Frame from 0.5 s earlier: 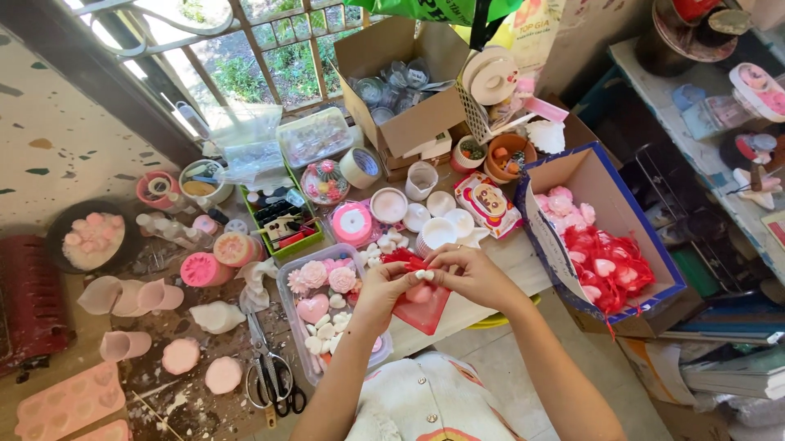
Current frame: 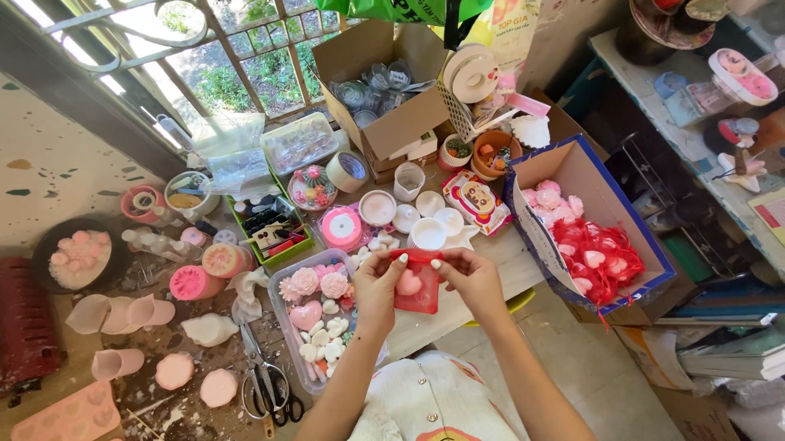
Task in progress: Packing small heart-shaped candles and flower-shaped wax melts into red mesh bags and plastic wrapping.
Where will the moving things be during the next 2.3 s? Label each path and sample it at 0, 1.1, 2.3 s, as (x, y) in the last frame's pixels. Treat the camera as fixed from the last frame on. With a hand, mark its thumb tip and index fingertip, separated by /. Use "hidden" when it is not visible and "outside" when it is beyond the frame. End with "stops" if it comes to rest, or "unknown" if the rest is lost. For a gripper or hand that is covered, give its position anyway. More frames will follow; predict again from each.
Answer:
left hand: (401, 258)/(400, 252) (364, 258)/(366, 261) (407, 265)/(410, 267)
right hand: (437, 264)/(434, 259) (463, 268)/(457, 268) (422, 275)/(416, 266)

